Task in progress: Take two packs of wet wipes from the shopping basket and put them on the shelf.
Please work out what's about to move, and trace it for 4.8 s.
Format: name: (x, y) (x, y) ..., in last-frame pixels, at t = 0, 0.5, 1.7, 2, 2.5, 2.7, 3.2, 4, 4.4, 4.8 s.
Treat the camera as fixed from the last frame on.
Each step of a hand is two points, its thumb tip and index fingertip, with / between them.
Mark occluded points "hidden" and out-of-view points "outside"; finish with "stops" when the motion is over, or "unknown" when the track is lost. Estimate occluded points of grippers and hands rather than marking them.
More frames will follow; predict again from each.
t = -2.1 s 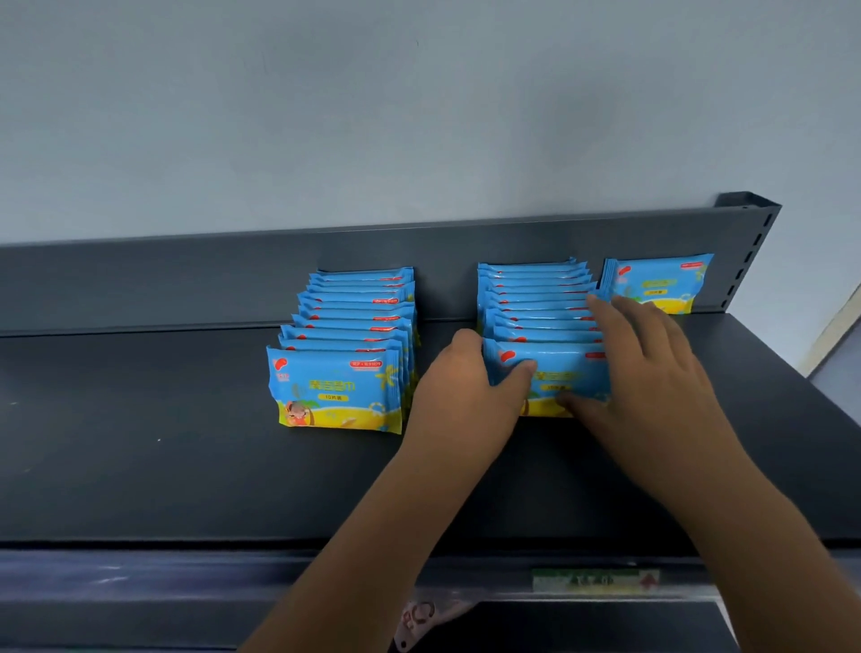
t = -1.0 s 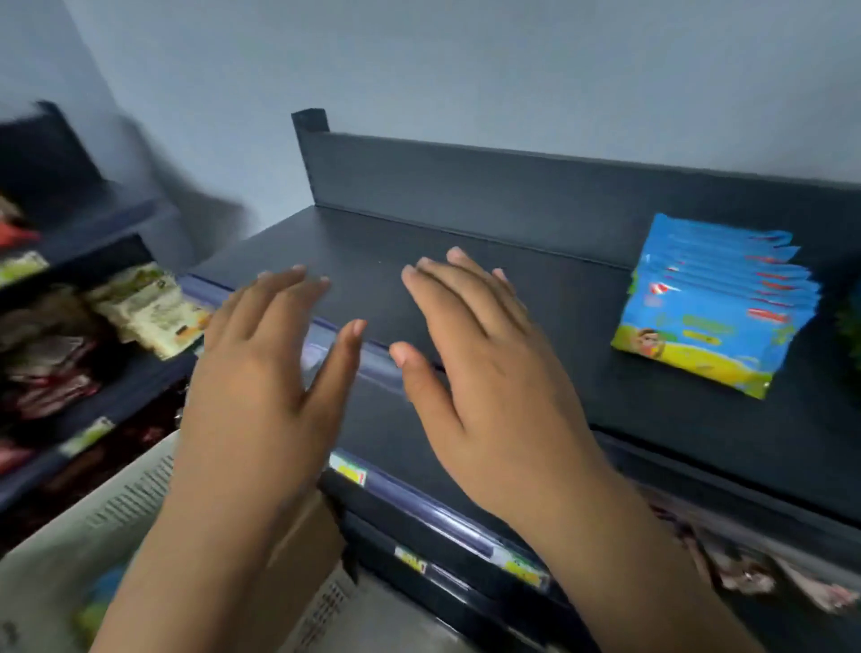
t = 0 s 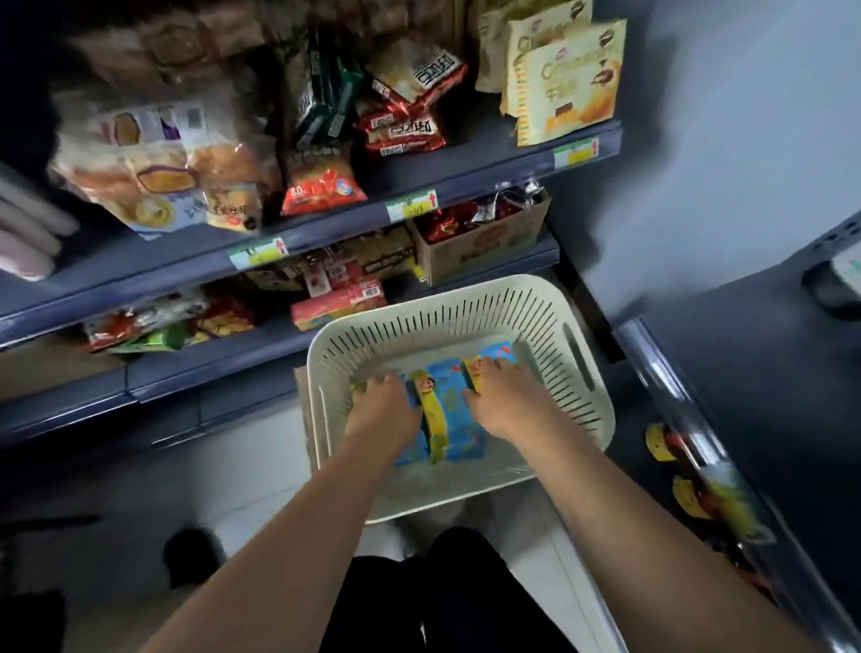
left hand: (417, 405)/(396, 383) (390, 406)/(378, 386) outside unknown
right hand: (462, 386)/(489, 363) (486, 397)/(515, 368) unknown

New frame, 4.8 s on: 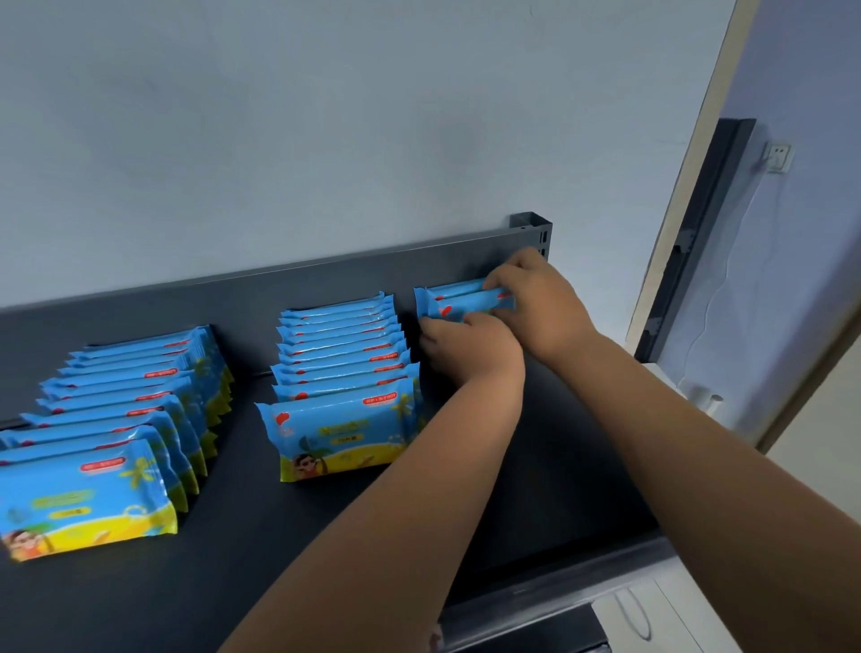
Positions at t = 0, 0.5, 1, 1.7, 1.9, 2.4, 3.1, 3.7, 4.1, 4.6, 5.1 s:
left hand: (461, 315)/(426, 316) (465, 312)/(424, 315) (475, 312)/(410, 303) (457, 313)/(432, 286) (265, 419)/(239, 373) unknown
right hand: (500, 315)/(489, 294) (502, 310)/(519, 272) (500, 299)/(517, 265) (490, 287)/(487, 253) (337, 385)/(342, 333) unknown

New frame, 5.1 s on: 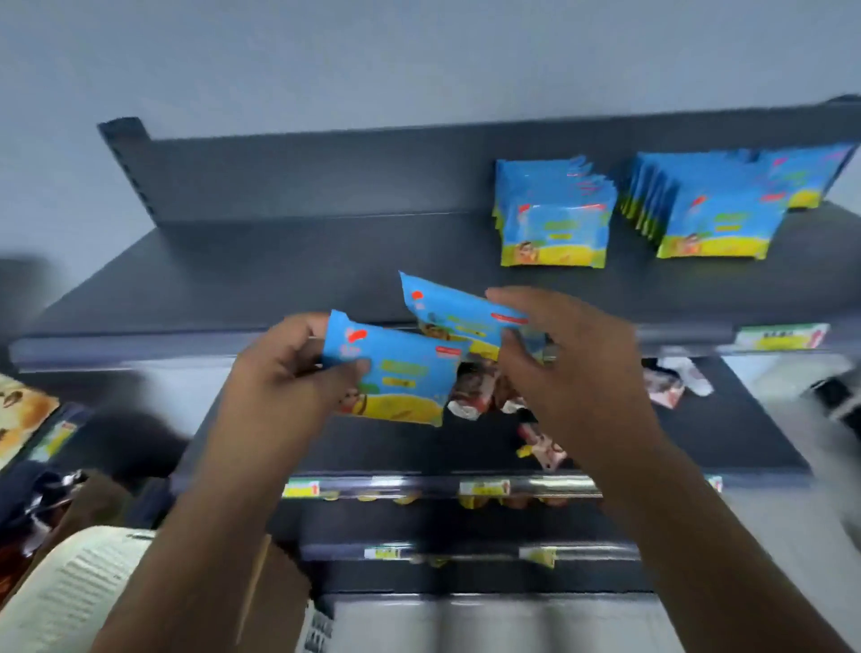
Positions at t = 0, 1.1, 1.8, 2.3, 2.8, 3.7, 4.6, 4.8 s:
blue and yellow wet wipes pack: (393, 370) outside (809, 180) (810, 162) (836, 154) hidden hidden hidden
blue and yellow wet wipes pack: (468, 320) outside outside (849, 192) (827, 181) (810, 176) stops
left hand: (360, 368)/(362, 342) outside (789, 184)/(778, 176) (782, 175)/(770, 171) (821, 175)/(806, 175) outside/(842, 94) (220, 419)/(177, 425) (21, 543)/outside
right hand: (511, 336)/(496, 294) outside outside outside (838, 191)/outside outside (252, 409)/(238, 372) (55, 527)/(53, 484)

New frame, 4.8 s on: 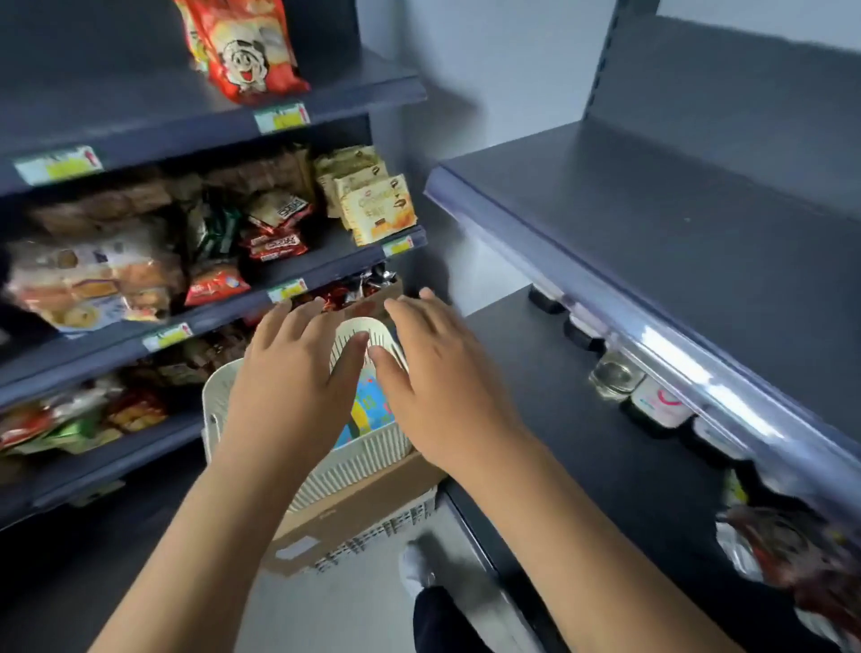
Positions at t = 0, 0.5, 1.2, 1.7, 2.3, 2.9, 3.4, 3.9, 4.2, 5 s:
blue and yellow wet wipes pack: hidden (321, 416) (325, 424) (338, 281) (818, 368) hidden hidden hidden hidden hidden
blue and yellow wet wipes pack: (370, 407) (370, 407) (345, 394) (387, 258) outside hidden hidden hidden outside outside
left hand: (358, 333)/(339, 319) (311, 386)/(312, 391) (328, 409)/(318, 402) (325, 277)/(331, 263) (787, 310)/(842, 272) unknown
right hand: (378, 341)/(394, 305) (345, 378)/(352, 373) (353, 384)/(353, 380) (391, 258)/(391, 236) unknown

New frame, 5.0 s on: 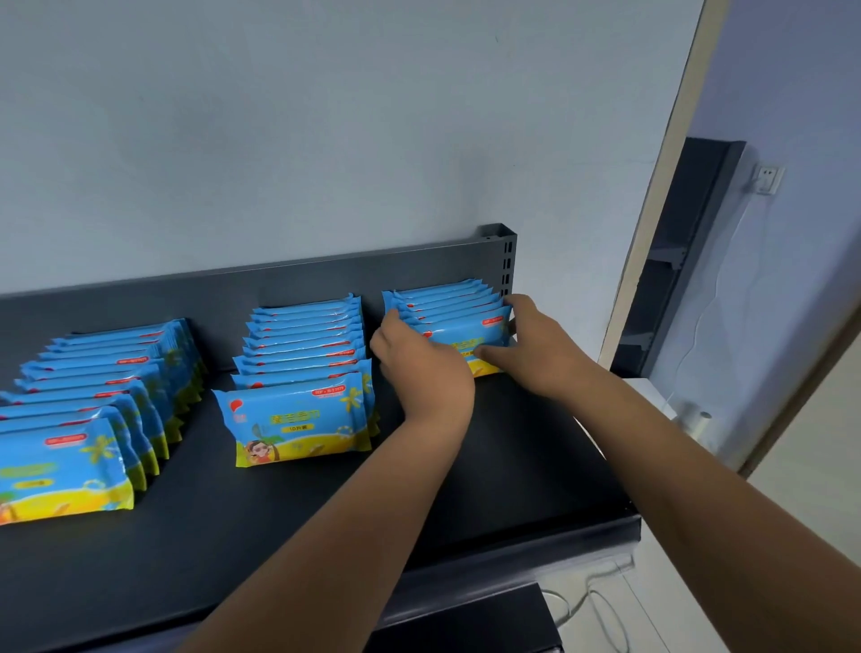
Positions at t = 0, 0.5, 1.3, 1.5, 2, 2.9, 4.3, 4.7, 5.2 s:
blue and yellow wet wipes pack: outside outside outside outside outside outside outside outside (285, 454)
left hand: (423, 339)/(394, 304) (453, 302)/(437, 271) outside unknown
right hand: (476, 351)/(499, 300) (494, 321)/(511, 286) outside outside unknown

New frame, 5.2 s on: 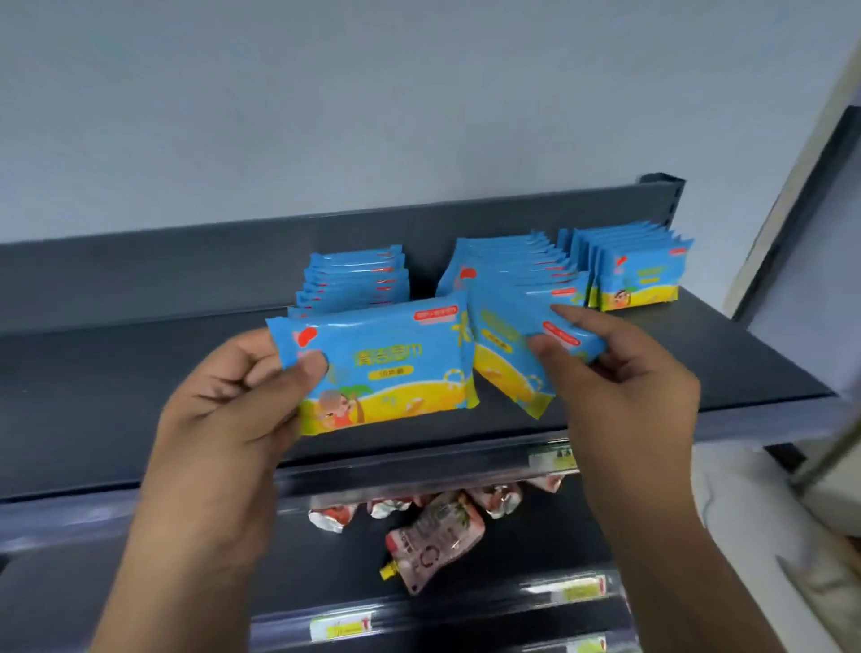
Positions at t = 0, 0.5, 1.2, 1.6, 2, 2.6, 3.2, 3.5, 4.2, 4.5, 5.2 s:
blue and yellow wet wipes pack: (379, 366) (647, 340) (674, 295) (660, 259) (658, 256) (658, 256) hidden hidden hidden hidden hidden
blue and yellow wet wipes pack: (527, 339) (692, 283) (730, 242) (643, 306) (620, 304) (615, 306) (633, 297) (633, 297) hidden hidden hidden
left hand: (314, 369)/(322, 342) (603, 326)/(612, 308) (645, 281)/(641, 286) (629, 270)/(632, 265) (639, 259)/(615, 247) (661, 249)/(601, 238) (592, 258)/(533, 247) (359, 371)/(303, 350) outside outside outside
right hand: (545, 337)/(563, 311) (762, 302)/(783, 282) (848, 222)/(860, 202) (731, 271)/(733, 250) (680, 289)/(703, 245) (677, 285)/(694, 228) (643, 256)/(622, 226) (405, 359)/(383, 303) outside outside outside

